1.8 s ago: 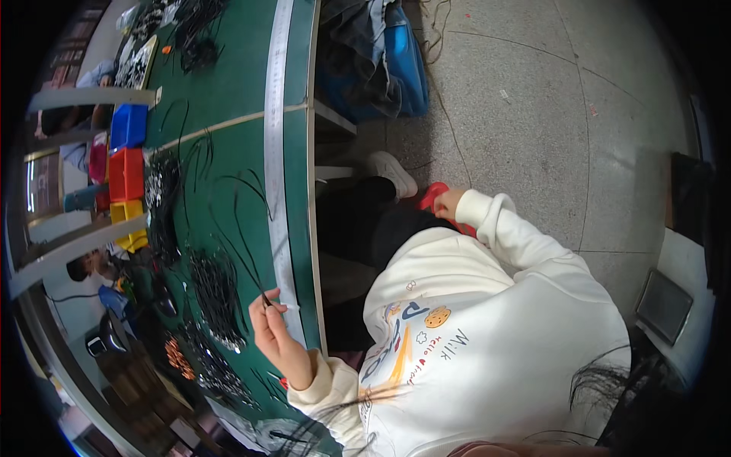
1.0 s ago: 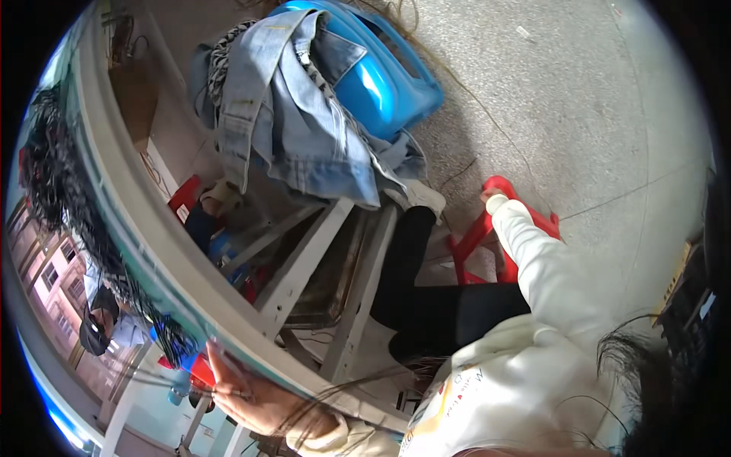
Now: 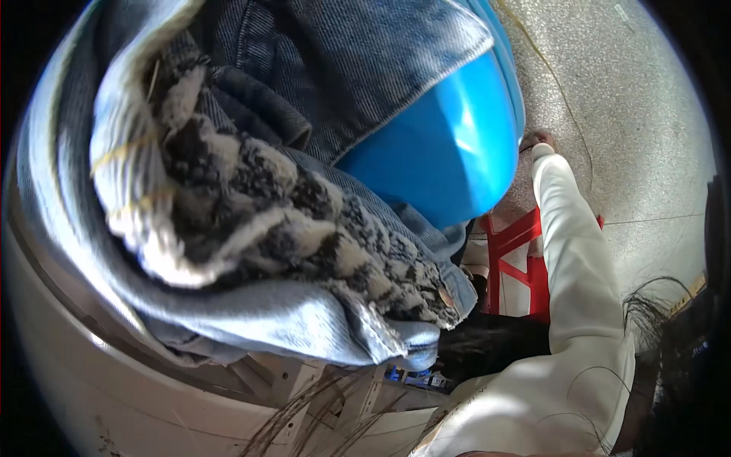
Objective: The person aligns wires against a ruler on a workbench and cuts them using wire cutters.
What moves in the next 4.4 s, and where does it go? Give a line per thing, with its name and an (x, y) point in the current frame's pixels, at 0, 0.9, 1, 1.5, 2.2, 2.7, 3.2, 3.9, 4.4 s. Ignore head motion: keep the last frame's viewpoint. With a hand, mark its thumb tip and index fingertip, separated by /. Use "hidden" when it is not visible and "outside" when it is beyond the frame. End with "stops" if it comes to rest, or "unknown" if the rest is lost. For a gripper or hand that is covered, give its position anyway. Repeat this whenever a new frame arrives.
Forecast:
bunch of black wires with ring terminals: hidden hidden hidden hidden hidden outside outside (401, 435) (405, 430)
left hand: (223, 436)/(214, 408) (215, 418)/(211, 394) (215, 416)/(213, 393) (259, 452)/(255, 431) outside outside outside (418, 437)/(424, 435) (419, 426)/(429, 422)
right hand: (530, 132)/(537, 127) (521, 132)/(523, 134) (521, 131)/(522, 134) (542, 119)/(540, 115) outside outside unknown

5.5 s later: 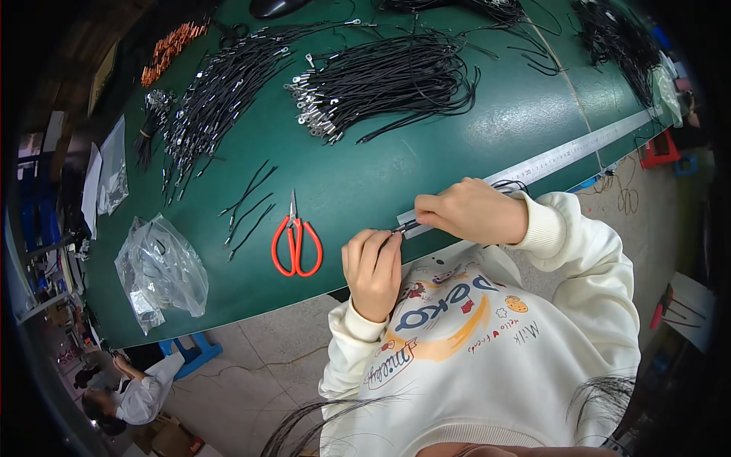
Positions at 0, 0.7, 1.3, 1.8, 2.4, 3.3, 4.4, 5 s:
left hand: (395, 244)/(397, 236) (401, 240)/(400, 232) (397, 241)/(396, 235) (396, 245)/(397, 236) (393, 245)/(397, 234) (402, 243)/(403, 234) (403, 258)/(401, 237) (407, 260)/(401, 236)
right hand: (426, 220)/(438, 218) (432, 223)/(437, 219) (423, 220)/(433, 218) (419, 227)/(432, 218) (435, 226)/(445, 218) (441, 220)/(452, 218) stops

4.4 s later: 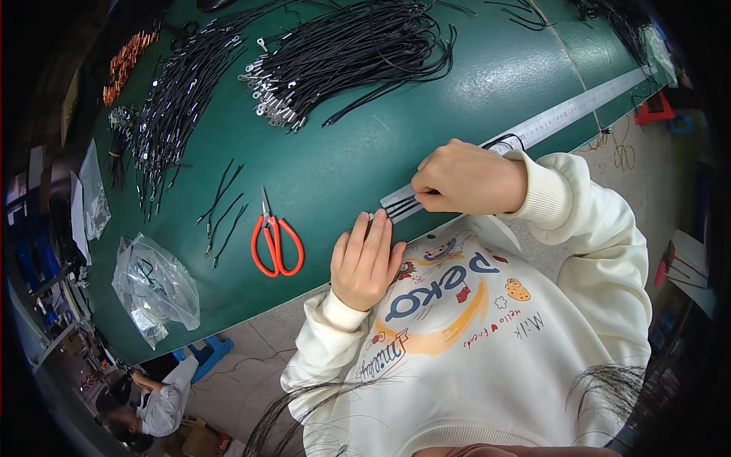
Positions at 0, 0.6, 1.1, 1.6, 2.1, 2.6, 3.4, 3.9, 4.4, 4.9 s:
bunch of black wires with ring terminals: (434, 193) (436, 194) (437, 192) (456, 178) (464, 176) stops
right hand: (427, 195)/(439, 194) (428, 194)/(438, 193) (431, 192)/(440, 191) (470, 173)/(479, 183) (483, 174)/(488, 183) (485, 178)/(490, 178) (480, 172)/(492, 181) (474, 176)/(487, 181) (473, 181)/(488, 181) (475, 185)/(485, 179)

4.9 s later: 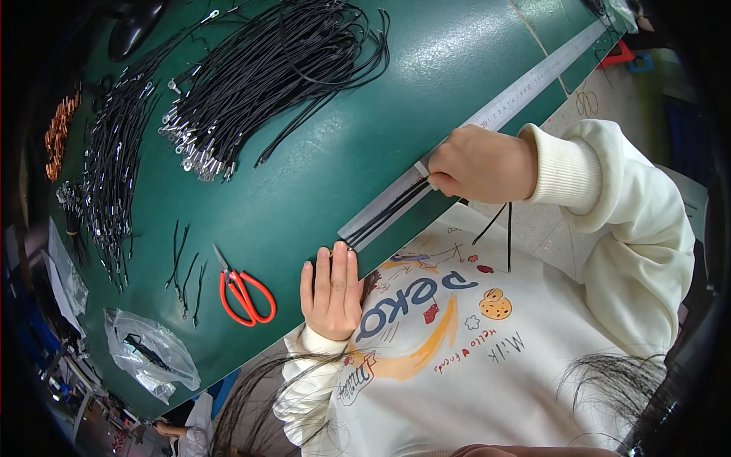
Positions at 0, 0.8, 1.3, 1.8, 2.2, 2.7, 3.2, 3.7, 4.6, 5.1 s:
red-handled scissors: (241, 289) (240, 286) (250, 294) (375, 310) (391, 288) (384, 286) (302, 284) (261, 278) (197, 284) (224, 275)
bunch of black wires with ring terminals: (425, 183) (428, 163) (385, 168) (373, 195) (379, 215) (375, 216) (280, 220) (287, 180) outside outside
left hand: (360, 273)/(345, 251) (259, 302)/(236, 294) (256, 303)/(244, 298) (376, 315)/(373, 295) (393, 292)/(386, 264) (383, 282)/(377, 258) (308, 277)/(310, 257) (272, 266)/(283, 253) (199, 273)/(192, 271) (226, 281)/(213, 278)
right hand: (438, 185)/(448, 175) (440, 176)/(452, 186) (399, 191)/(409, 206) (394, 230)/(401, 241) (394, 256)/(401, 259) (382, 255)/(389, 256) (257, 263)/(283, 259) (223, 251)/(249, 246) outside (305, 76)/(331, 58)

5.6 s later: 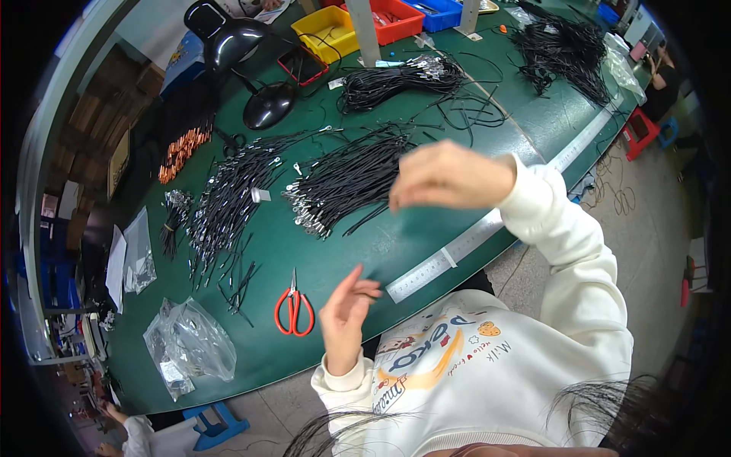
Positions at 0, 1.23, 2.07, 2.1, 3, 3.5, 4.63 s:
bunch of black wires with ring terminals: (394, 203) (415, 277) (440, 271) (437, 274) (435, 274) (436, 275) (455, 263)
left hand: (362, 292)/(358, 269) (389, 280)/(390, 274) (412, 288)/(409, 283) (408, 292)/(406, 286) (391, 308)/(389, 298) (394, 307)/(391, 296) (398, 307)/(398, 293)
right hand: (407, 207)/(400, 207) (420, 277)/(419, 275) (438, 273)/(438, 270) (435, 275)/(436, 272) (422, 282)/(430, 279) (424, 281)/(433, 278) (467, 256)/(475, 260)

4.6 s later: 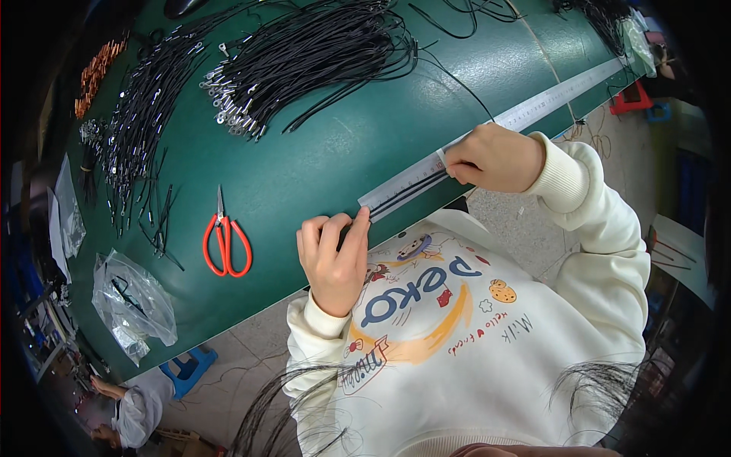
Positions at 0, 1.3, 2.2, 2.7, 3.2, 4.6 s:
red-handled scissors: (225, 238) (225, 238) (226, 234) (246, 244) (373, 271) (403, 253)
bunch of black wires with ring terminals: (441, 175) (447, 171) (447, 172) (446, 170) (444, 170) (400, 196)
left hand: (362, 229)/(363, 212) (363, 229)/(366, 211) (244, 253)/(225, 239) (253, 259)/(241, 244) (390, 275)/(396, 249) (405, 250)/(407, 227)
right hand: (456, 167)/(465, 174) (460, 167)/(474, 176) (459, 165)/(473, 175) (457, 168)/(472, 175) (459, 165)/(470, 176) (413, 202)/(415, 209)

